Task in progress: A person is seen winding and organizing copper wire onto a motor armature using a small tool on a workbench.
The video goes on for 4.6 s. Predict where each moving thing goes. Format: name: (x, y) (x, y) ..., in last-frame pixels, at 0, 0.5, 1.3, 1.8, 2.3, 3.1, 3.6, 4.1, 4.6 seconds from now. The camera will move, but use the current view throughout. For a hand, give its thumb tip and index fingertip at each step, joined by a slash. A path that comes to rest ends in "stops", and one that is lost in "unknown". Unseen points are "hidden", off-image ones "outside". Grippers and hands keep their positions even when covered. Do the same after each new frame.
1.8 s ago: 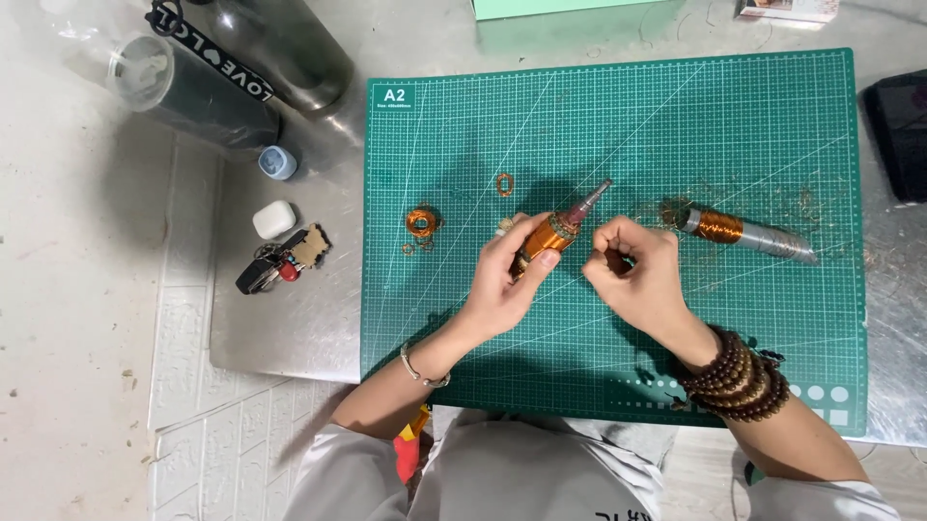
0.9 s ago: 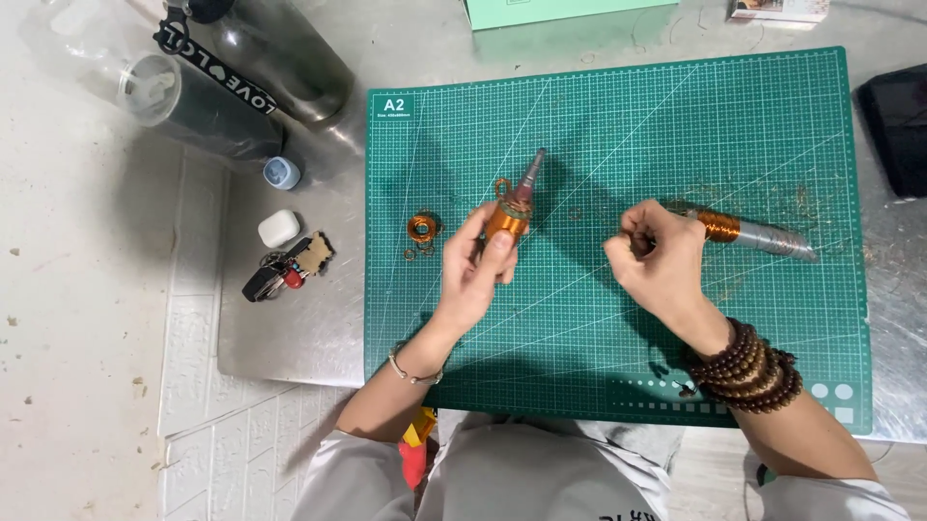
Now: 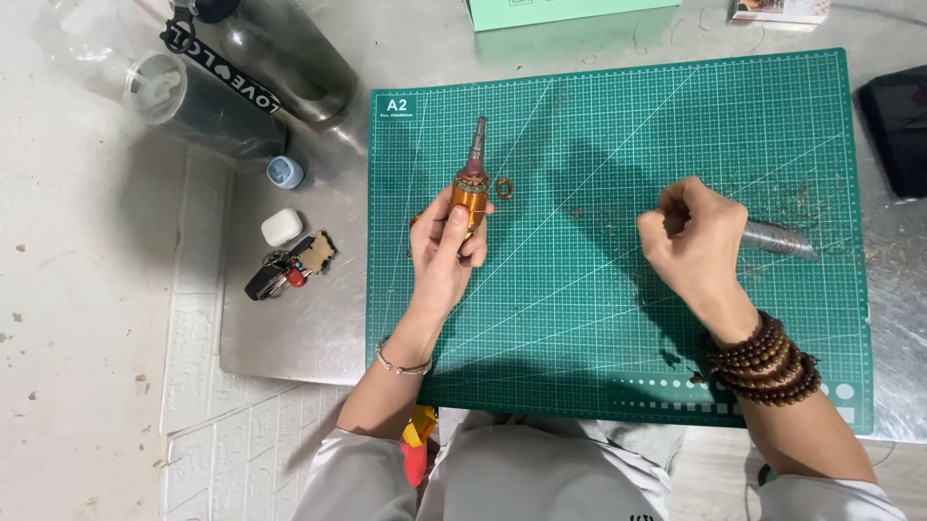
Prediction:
copper-wound motor armature: (469, 194) (470, 191) (444, 182) (515, 209) (536, 220) (551, 228) stops
left hand: (462, 207)/(481, 185) (465, 204)/(482, 187) (440, 199)/(466, 195) (517, 227)/(520, 194) (542, 242)/(538, 206) (530, 227)/(563, 214) (535, 236)/(564, 219) (540, 231)/(566, 212) (546, 245)/(568, 225)
right hand: (657, 215)/(659, 217) (687, 194)/(692, 203) (709, 184)/(719, 192) (547, 336)/(537, 255) (565, 239)/(555, 228) (566, 236)/(566, 240) (564, 238)/(566, 244) stops

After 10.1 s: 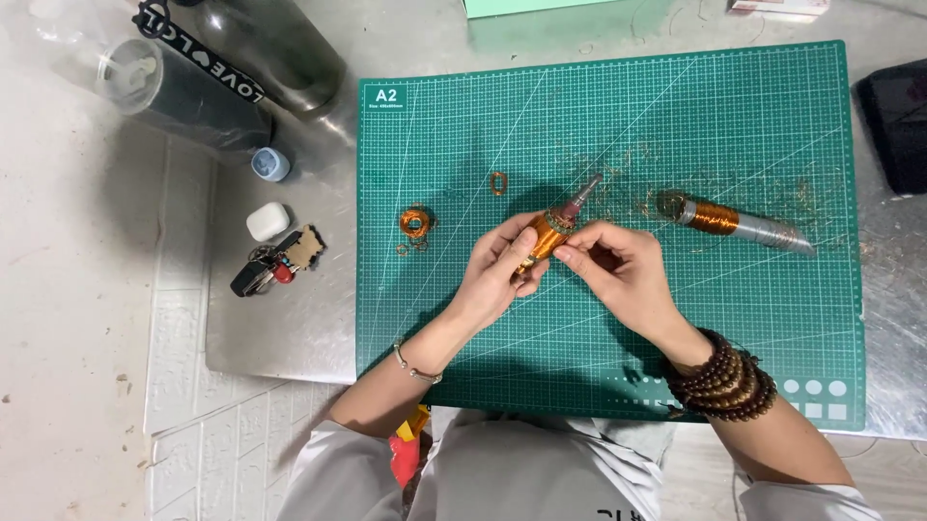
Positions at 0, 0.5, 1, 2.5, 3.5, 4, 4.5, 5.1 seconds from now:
copper-wound motor armature: (552, 232) (550, 231) (553, 231) (552, 232) (549, 226) (544, 225) (531, 216) (527, 214)
left hand: (534, 233)/(558, 217) (542, 248)/(556, 228) (534, 235)/(559, 217) (540, 240)/(555, 216) (535, 233)/(555, 215) (523, 223)/(544, 207) (509, 219)/(535, 192) (505, 222)/(528, 187)
right hand: (558, 249)/(557, 256) (555, 246)/(556, 253) (546, 247)/(545, 257) (556, 248)/(558, 257) (560, 242)/(561, 253) (562, 243)/(565, 254) (577, 233)/(579, 239) (583, 225)/(589, 234)

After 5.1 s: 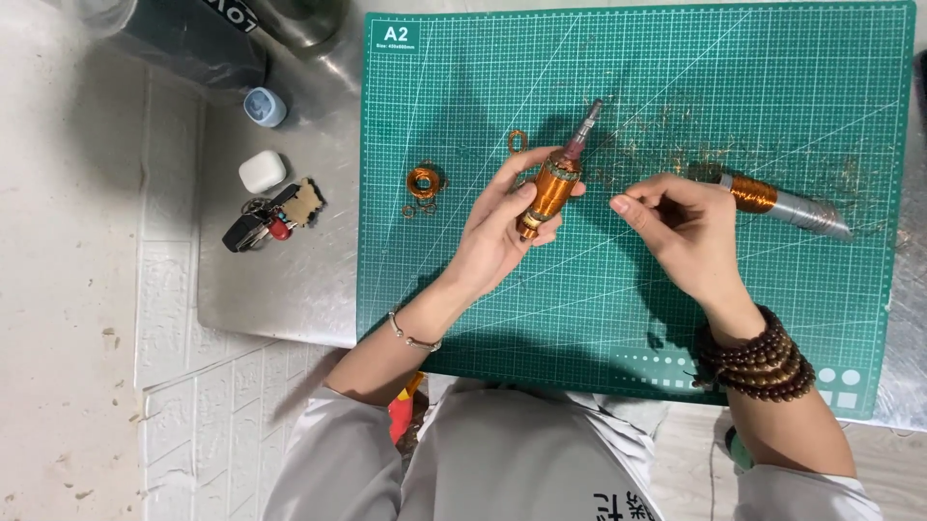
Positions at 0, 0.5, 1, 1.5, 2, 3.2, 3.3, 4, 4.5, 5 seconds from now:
copper-wound motor armature: (556, 181) (566, 185) (575, 195) (575, 200) (578, 202) (575, 208) (575, 207) (580, 212) (576, 203) (582, 201)
left hand: (531, 189)/(559, 150) (554, 200)/(563, 152) (558, 209)/(580, 165) (558, 209)/(586, 174) (567, 217)/(592, 187) (555, 200)/(587, 189) (552, 200)/(585, 190) (570, 225)/(592, 197) (556, 208)/(583, 186) (563, 210)/(582, 183)
right hand: (614, 196)/(619, 206) (592, 232)/(577, 207) (582, 217)/(584, 225) (582, 222)/(584, 228) (584, 225)/(589, 228) (583, 228)/(584, 238) (584, 231)/(585, 241) (586, 238)/(590, 246) (594, 220)/(596, 232) (592, 220)/(594, 233)

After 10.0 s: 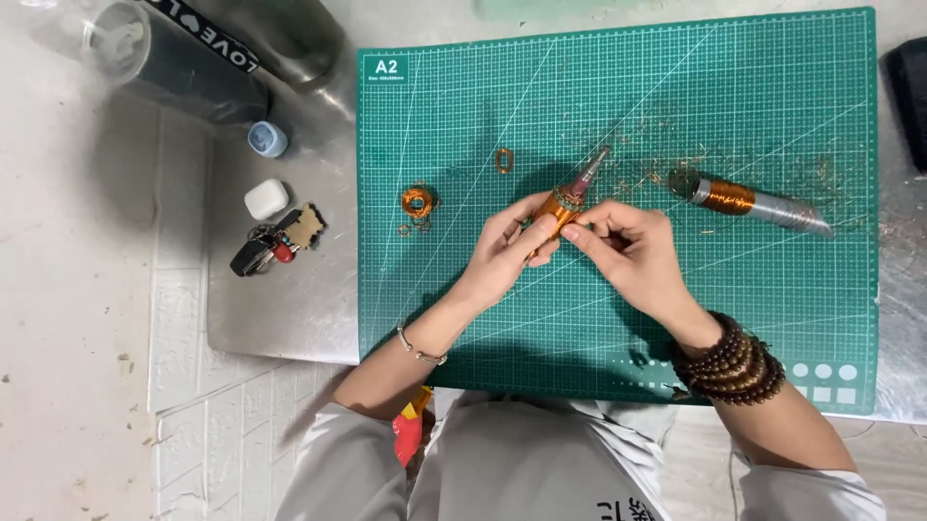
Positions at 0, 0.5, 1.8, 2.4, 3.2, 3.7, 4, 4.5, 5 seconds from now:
left hand: (552, 223)/(570, 197) (542, 218)/(568, 193) (530, 212)/(561, 191) (529, 213)/(553, 182) (533, 222)/(562, 195) (533, 212)/(568, 194) (535, 214)/(569, 198) (543, 214)/(571, 207) (535, 204)/(546, 216)

